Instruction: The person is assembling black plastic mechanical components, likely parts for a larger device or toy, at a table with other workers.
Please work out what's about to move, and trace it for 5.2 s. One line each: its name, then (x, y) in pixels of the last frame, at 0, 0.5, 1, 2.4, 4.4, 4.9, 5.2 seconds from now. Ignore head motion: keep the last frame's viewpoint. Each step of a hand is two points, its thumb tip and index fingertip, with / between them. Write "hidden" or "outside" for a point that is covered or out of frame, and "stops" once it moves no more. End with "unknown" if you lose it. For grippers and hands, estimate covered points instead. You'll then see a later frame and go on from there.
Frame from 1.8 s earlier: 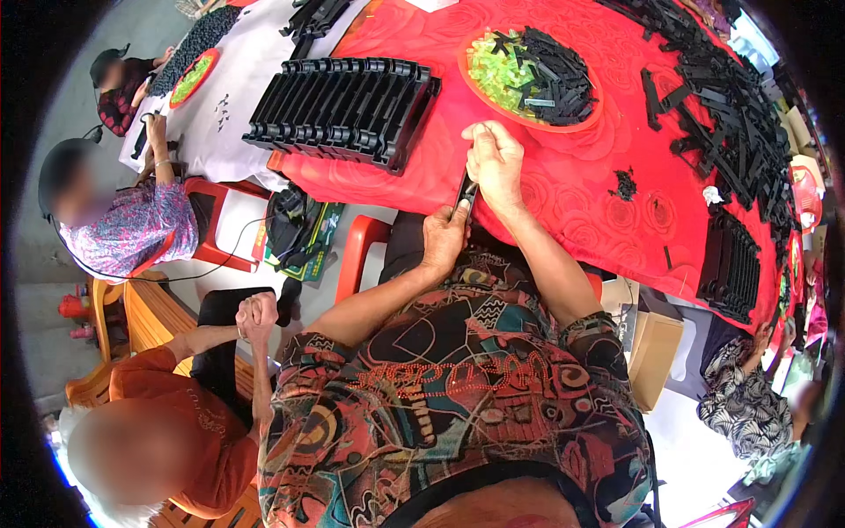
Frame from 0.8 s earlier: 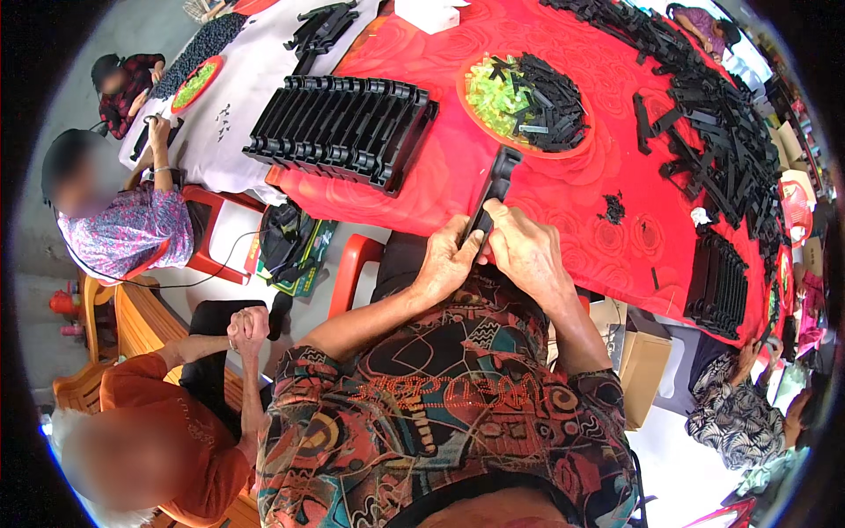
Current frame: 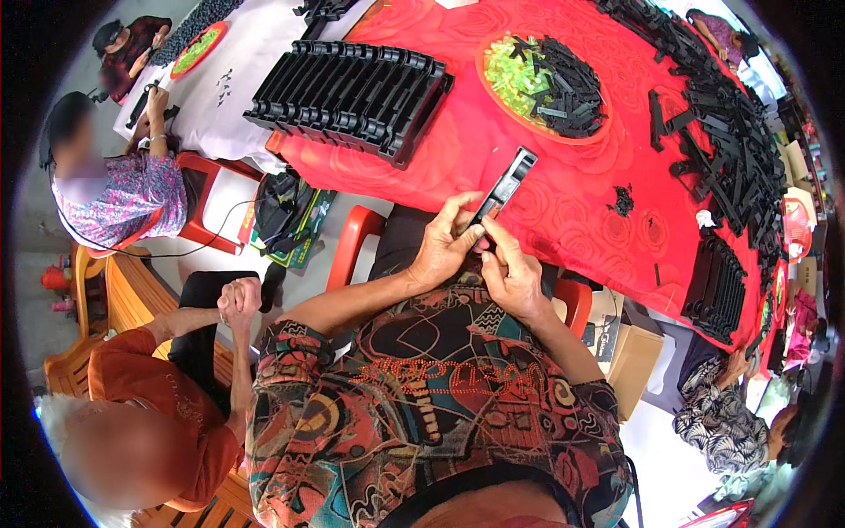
left hand: (482, 229)/(479, 193) (478, 227)/(483, 191) (474, 223)/(471, 195) (469, 222)/(477, 212) (476, 221)/(470, 209) (483, 214)/(475, 222) (481, 217)/(469, 221)
right hand: (491, 253)/(491, 219) (494, 249)/(494, 219) (490, 240)/(492, 205) (538, 178)/(512, 179) (480, 215)/(500, 195) (490, 207)/(500, 195) (497, 201)/(499, 199)

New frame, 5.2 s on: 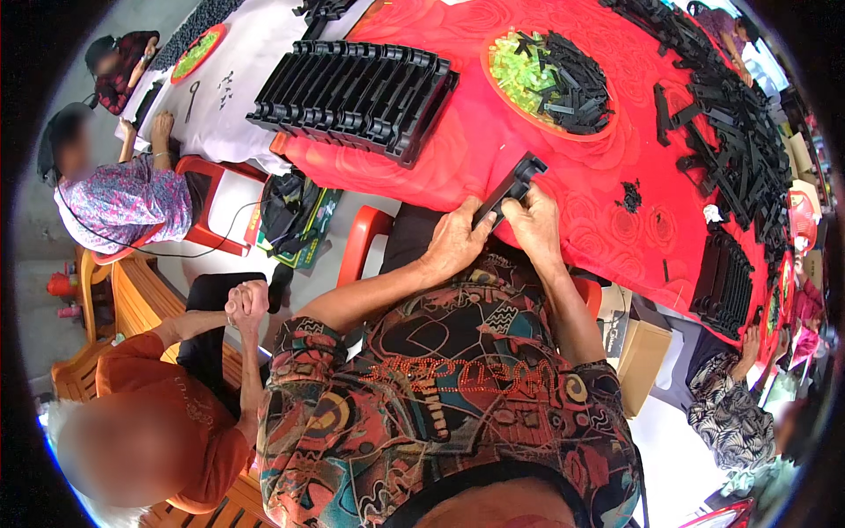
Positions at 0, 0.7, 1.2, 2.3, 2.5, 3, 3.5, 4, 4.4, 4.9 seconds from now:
black plastic bracket assembly: (508, 190) (513, 172) (513, 176) (475, 198) (474, 201) (482, 188) (466, 152) (284, 62) (278, 71) (279, 67)
thin metal hand tool: hidden (521, 246) (555, 220) hidden hidden (502, 190) (555, 212) (547, 205) (540, 200) (533, 199)
left hand: (491, 216)/(479, 220) (499, 194)/(490, 211) (494, 198)/(484, 215) (471, 212)/(458, 223) (470, 211)/(457, 222) (472, 209)/(456, 217) (463, 183)/(446, 172) (287, 73)/(267, 75) (279, 78)/(261, 77) (278, 73)/(261, 73)
right hand: (507, 200)/(508, 198) (555, 193)/(539, 204) (562, 168)/(560, 167) (507, 137)/(488, 156) (502, 137)/(483, 157) (556, 140)/(538, 152) (596, 173)/(584, 179) (542, 178)/(539, 184) (529, 184)/(530, 189) (523, 184)/(525, 185)

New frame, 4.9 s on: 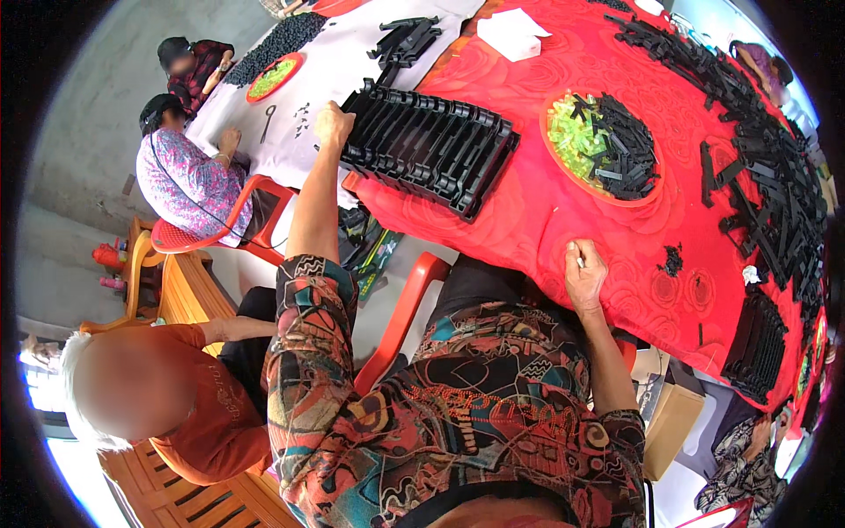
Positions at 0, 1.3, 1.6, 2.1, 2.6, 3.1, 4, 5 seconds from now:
black notched plastic bar: (706, 174) (706, 174) (706, 174) (706, 174) (708, 175) (703, 175) (702, 184) (697, 46)
left hand: (353, 114)/(336, 111) (590, 273)/(587, 269) (639, 265)/(634, 261) (686, 240)/(689, 257) (687, 222)/(681, 234) (690, 226)/(681, 228) (741, 289)/(743, 278) (622, 113)/(618, 104)
right hand: (572, 246)/(574, 247) (707, 203)/(716, 209) (705, 193)/(719, 199) (689, 254)/(693, 246) (699, 206)/(715, 202) (694, 203)/(712, 201) (690, 219)/(704, 212) (710, 69)/(713, 65)

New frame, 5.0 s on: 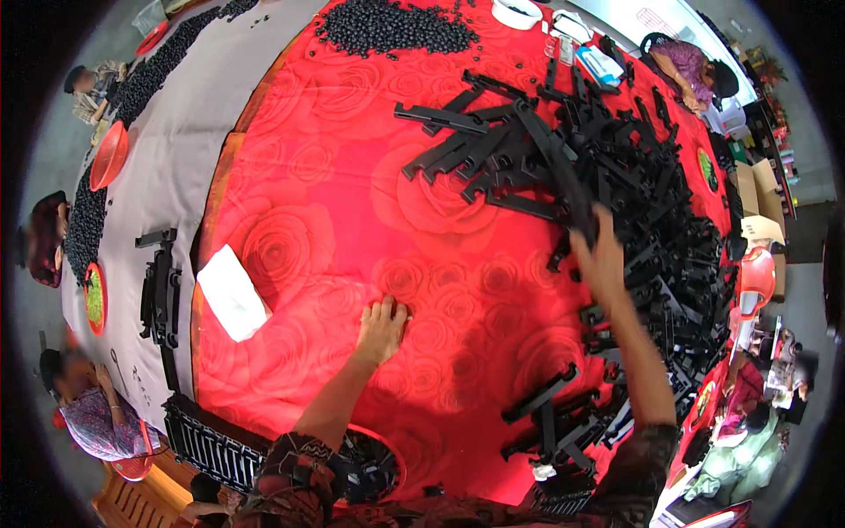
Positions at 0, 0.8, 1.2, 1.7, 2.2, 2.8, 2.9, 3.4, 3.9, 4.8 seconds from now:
black notched plastic bar: (568, 182) (530, 153) (539, 225) (507, 92) (427, 128) (539, 369) (555, 270) (607, 135) (592, 138) (503, 157)
black notched plastic bar: (442, 119) (442, 119) (442, 119) (442, 119) (428, 174) (415, 222) stops
bunch of black plastic bars: (482, 152) (468, 172) (452, 261) (434, 342) stops
left hand: (403, 322)/(400, 305) (410, 329)/(408, 309) (407, 332)/(406, 310) (420, 335)/(423, 312) (416, 330)/(418, 309) (403, 323)/(401, 306) stops
right hand: (576, 236)/(593, 211) (562, 168)/(559, 151) (576, 227)/(565, 206) (527, 103)/(525, 88) (455, 150)/(451, 132) (578, 373)/(559, 346) (602, 300)/(588, 272) (612, 159)/(617, 150) (608, 165)/(604, 155) (523, 194)/(531, 167)

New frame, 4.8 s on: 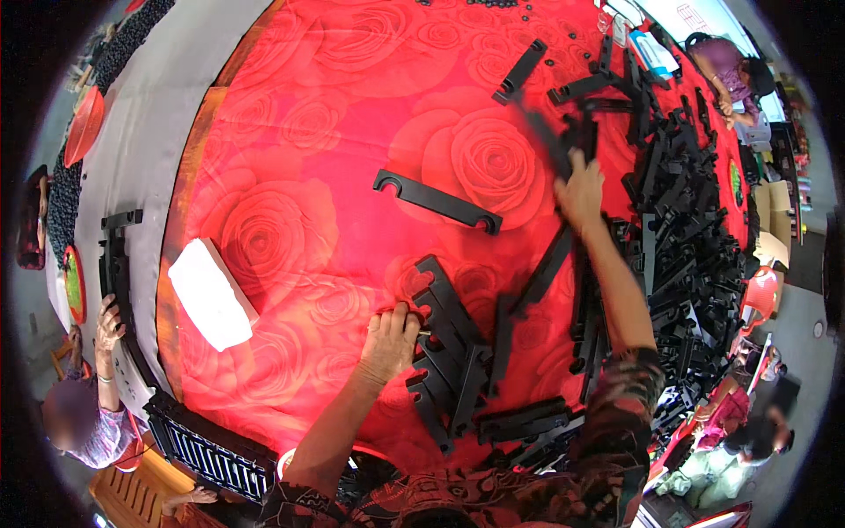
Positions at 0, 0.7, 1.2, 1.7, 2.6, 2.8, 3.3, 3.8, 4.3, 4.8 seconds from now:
thin metal hand tool: (424, 334) (430, 335) (432, 336) (425, 331) (411, 329) (402, 333) (397, 315) (393, 297) (394, 311) (389, 320)
black notched plastic bar: (520, 71) (520, 71) (517, 62) (519, 104) hidden hidden hidden hidden hidden hidden
black notched plastic bar: (581, 88) (557, 117) (499, 88) (548, 109) hidden hidden hidden hidden hidden hidden
handful of black plastic bars: hidden hidden hidden hidden (637, 230) (626, 228) (571, 311) (526, 371) (487, 406) (487, 406)
left hand: (411, 334)/(409, 315) (416, 337)/(415, 316) (417, 339)/(417, 318) (409, 335)/(407, 312) (400, 329)/(401, 310) (392, 330)/(395, 311) (379, 311)/(384, 293) (385, 299)/(387, 283) (384, 311)/(386, 295) (380, 318)/(384, 302)
right hand: (561, 184)/(575, 154) (576, 116)/(560, 83) (516, 110)/(494, 68) (505, 154)/(495, 128) (638, 183)/(661, 184) (628, 203)/(652, 185) (599, 296)/(608, 264) (571, 405)/(574, 376) (601, 401)/(614, 374) (664, 275)/(691, 256)

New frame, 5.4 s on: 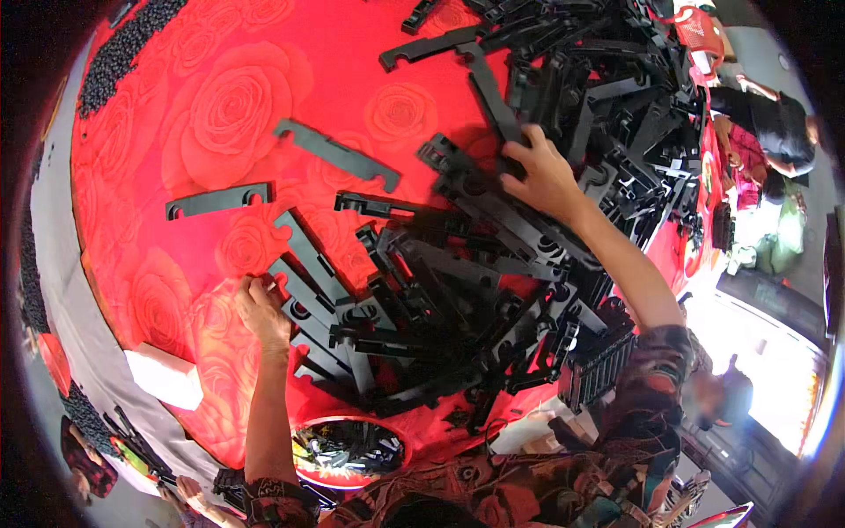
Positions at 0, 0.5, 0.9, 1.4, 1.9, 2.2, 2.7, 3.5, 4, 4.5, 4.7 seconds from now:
thin metal hand tool: (272, 285) (276, 290) (279, 294) (283, 294) (279, 282) (285, 273) (292, 273) hidden hidden hidden hidden
black notched plastic bar: (219, 201) (219, 201) (219, 201) (219, 201) (219, 201) (219, 201) (219, 201) (219, 201) (219, 201) (218, 214) (229, 245)
black notched plastic bar: (338, 154) (338, 154) (338, 154) (338, 154) (338, 154) (338, 154) (338, 154) (264, 217) (478, 333) hidden hidden
black notched plastic bar: hidden hidden hidden hidden hidden (361, 194) (336, 172) (275, 246) (469, 355) hidden hidden
handful of black plastic bars: hidden (520, 35) (507, 32) (532, 55) (446, 111) (444, 313) (428, 317) hidden hidden hidden hidden
left hand: (265, 293)/(257, 280) (272, 296)/(262, 283) (274, 299)/(262, 284) (277, 300)/(265, 285) (276, 287)/(264, 276) (279, 280)/(270, 269) (287, 284)/(270, 262) (310, 284)/(313, 260) (426, 406)/(432, 389) (244, 205)/(244, 193) (248, 222)/(239, 208)
right hand: (506, 183)/(502, 159) (511, 106)/(529, 107) (464, 21)/(546, 41) (509, 76)/(560, 56) (474, 155)/(465, 82) (500, 394)/(457, 350) (382, 140)/(433, 100) (316, 296)/(299, 212) (520, 359)/(534, 297) (416, 485)/(415, 478) (421, 472)/(422, 465)

